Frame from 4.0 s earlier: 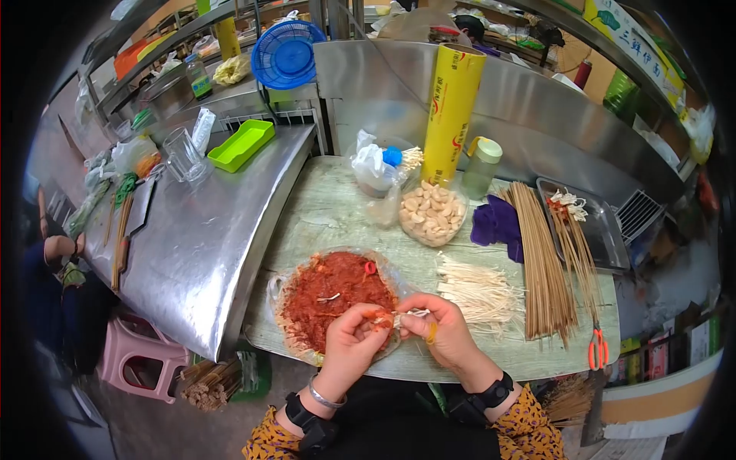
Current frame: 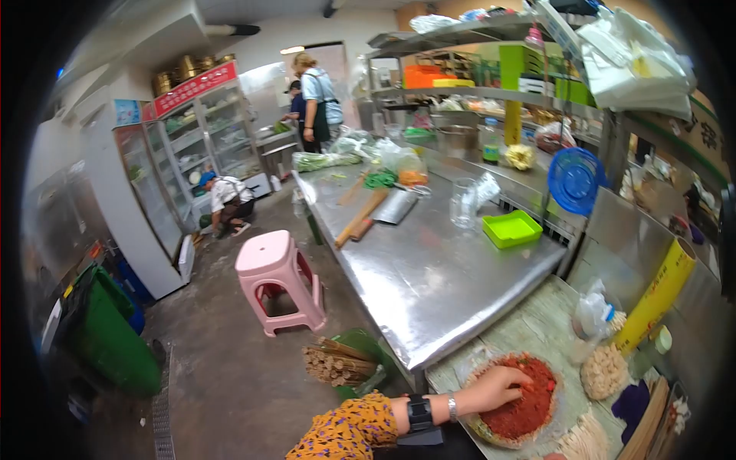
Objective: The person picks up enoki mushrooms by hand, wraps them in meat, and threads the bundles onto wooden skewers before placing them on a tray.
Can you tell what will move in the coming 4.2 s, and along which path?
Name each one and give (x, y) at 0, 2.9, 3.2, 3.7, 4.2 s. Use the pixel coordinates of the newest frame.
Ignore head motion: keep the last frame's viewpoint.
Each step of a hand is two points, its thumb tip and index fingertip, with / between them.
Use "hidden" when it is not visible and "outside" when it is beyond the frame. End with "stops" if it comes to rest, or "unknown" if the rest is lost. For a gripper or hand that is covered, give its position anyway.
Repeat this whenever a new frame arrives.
small bunch of enoki mushrooms: hidden (549, 412) (549, 394) (548, 400) (547, 412)
pair of wooden skewers: hidden hidden (577, 433) (594, 436) (611, 439)

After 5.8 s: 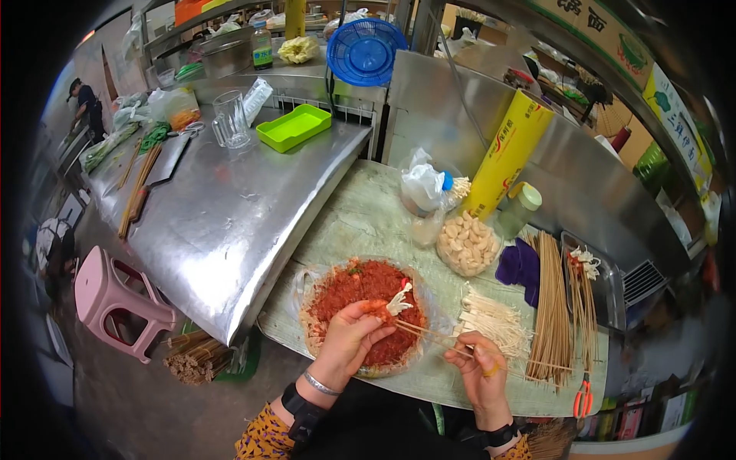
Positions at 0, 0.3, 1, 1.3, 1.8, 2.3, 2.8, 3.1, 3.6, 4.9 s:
small bunch of enoki mushrooms: (398, 302) (396, 299) (392, 291) (393, 291) (399, 294) (408, 298) (606, 243) (592, 257) hidden hidden
red marinated meat slice: (381, 312) (379, 310) (374, 306) (374, 306) (380, 309) (387, 314) (595, 243) (585, 262) hidden hidden
pair of wooden skewers: (481, 348) (475, 354) (446, 383) (441, 387) (442, 391) (472, 408) (603, 321) (594, 327) hidden hidden
right hand: (482, 348)/(462, 341) (479, 352)/(458, 345) (437, 378)/(428, 364) (433, 380)/(424, 364) (428, 376)/(420, 359) (432, 355)/(428, 340) (608, 311)/(603, 301) (598, 300)/(593, 293) (530, 312)/(529, 309) (508, 306)/(505, 298)

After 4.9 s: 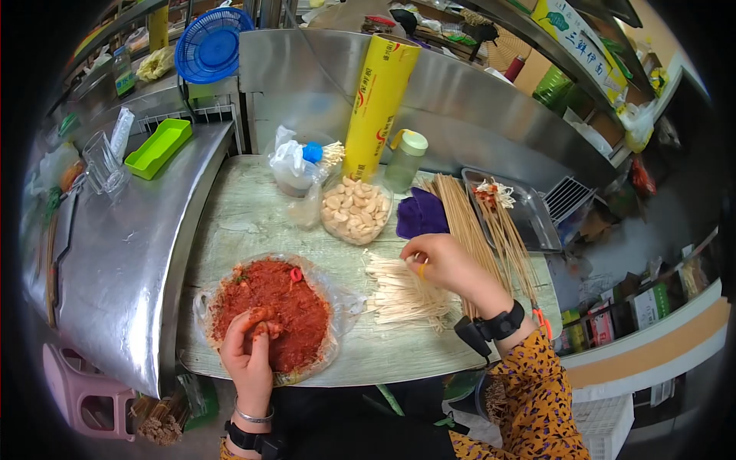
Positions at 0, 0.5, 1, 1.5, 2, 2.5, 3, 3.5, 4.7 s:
small bunch of enoki mushrooms: (413, 271) (419, 268) (500, 235) (447, 284) (374, 316) (361, 323) (354, 337) (375, 353) (375, 354)
left hand: (261, 332)/(258, 315) (260, 331)/(259, 316) (259, 330)/(258, 316) (308, 330)/(306, 304) (370, 332)/(368, 316) (339, 328)/(337, 312) (325, 351)/(321, 331) (229, 301)/(225, 293) (266, 284)/(271, 272)
right hand: (413, 265)/(406, 257) (422, 256)/(420, 248) (517, 214)/(515, 203) (475, 256)/(463, 246) (392, 318)/(381, 307) (363, 334)/(364, 298) (366, 338)/(364, 329) (379, 356)/(382, 351) (380, 358)/(383, 351)

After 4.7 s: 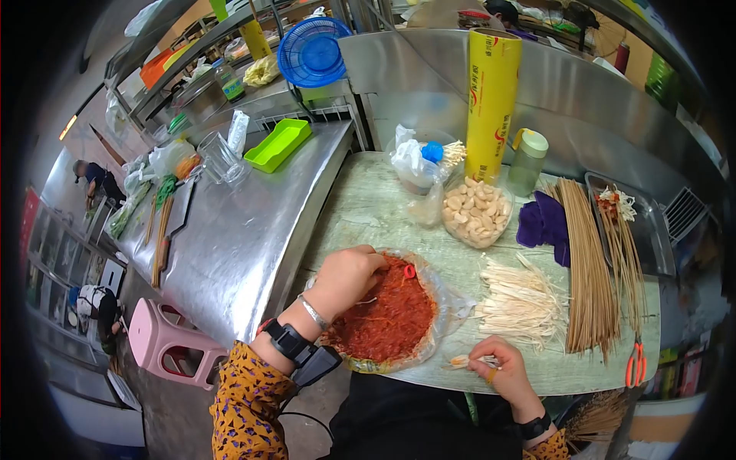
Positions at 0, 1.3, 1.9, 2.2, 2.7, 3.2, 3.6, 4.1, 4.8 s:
small bunch of enoki mushrooms: (467, 361) hidden (424, 364) (432, 346) (432, 316) (428, 315) (415, 297) (416, 300) (424, 304)
red marinated meat slice: hidden (366, 322) (380, 323) (405, 343) (403, 323) (398, 323) (389, 307) (391, 309) (399, 312)
pair of wooden skewers: hidden hidden hidden hidden hidden (606, 240) (572, 277) (517, 350) (537, 316)
left hand: (376, 278)/(383, 267) (358, 314)/(366, 306) (384, 325)/(398, 325) (402, 348)/(406, 332) (401, 328)/(401, 319) (398, 329)/(398, 319) (387, 315)/(392, 300) (389, 316)/(392, 301) (398, 323)/(399, 306)

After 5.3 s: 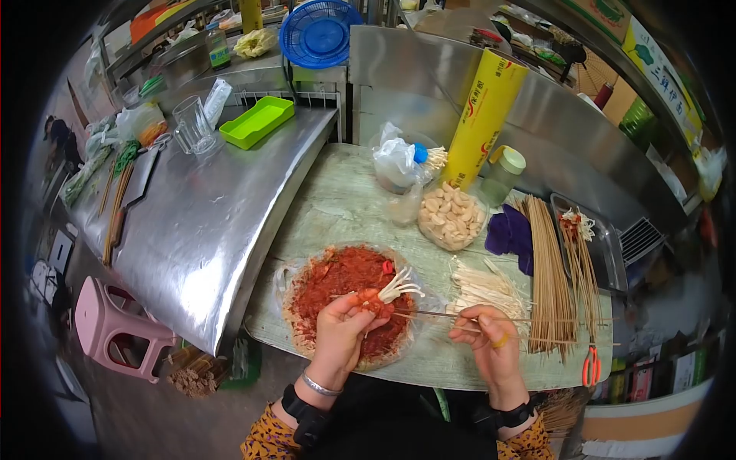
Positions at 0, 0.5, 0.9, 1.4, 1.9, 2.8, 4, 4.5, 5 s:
small bunch of enoki mushrooms: (398, 286) (394, 286) (389, 278) (394, 285) (563, 198) hidden hidden hidden hidden
red marinated meat slice: (375, 301) (370, 300) (368, 296) (372, 300) (548, 203) hidden hidden hidden hidden
pair of wooden skewers: (500, 329) (485, 327) (443, 334) (467, 401) (583, 295) hidden hidden hidden hidden
bunch of meat and enoki skewers: (581, 264) (581, 264) (581, 264) (581, 264) (581, 264) (594, 265) (614, 268) (614, 276) (614, 276)
small bunch of enoki mushrooms: hidden hidden hidden hidden hidden hidden (509, 271) (501, 267) (530, 264)
left hand: (371, 312)/(376, 293) (368, 311)/(371, 293) (367, 309)/(368, 289) (368, 315)/(370, 295) (354, 315)/(354, 283) (362, 316)/(360, 286) (347, 306)/(341, 282) (348, 306)/(348, 287) (348, 308)/(351, 290)
right hand: (488, 315)/(466, 314) (469, 316)/(451, 313) (452, 332)/(439, 327) (400, 336)/(394, 324) (597, 295)/(589, 280) (583, 296)/(611, 281) (612, 301)/(624, 289) (512, 272)/(513, 266) (530, 262)/(528, 256)

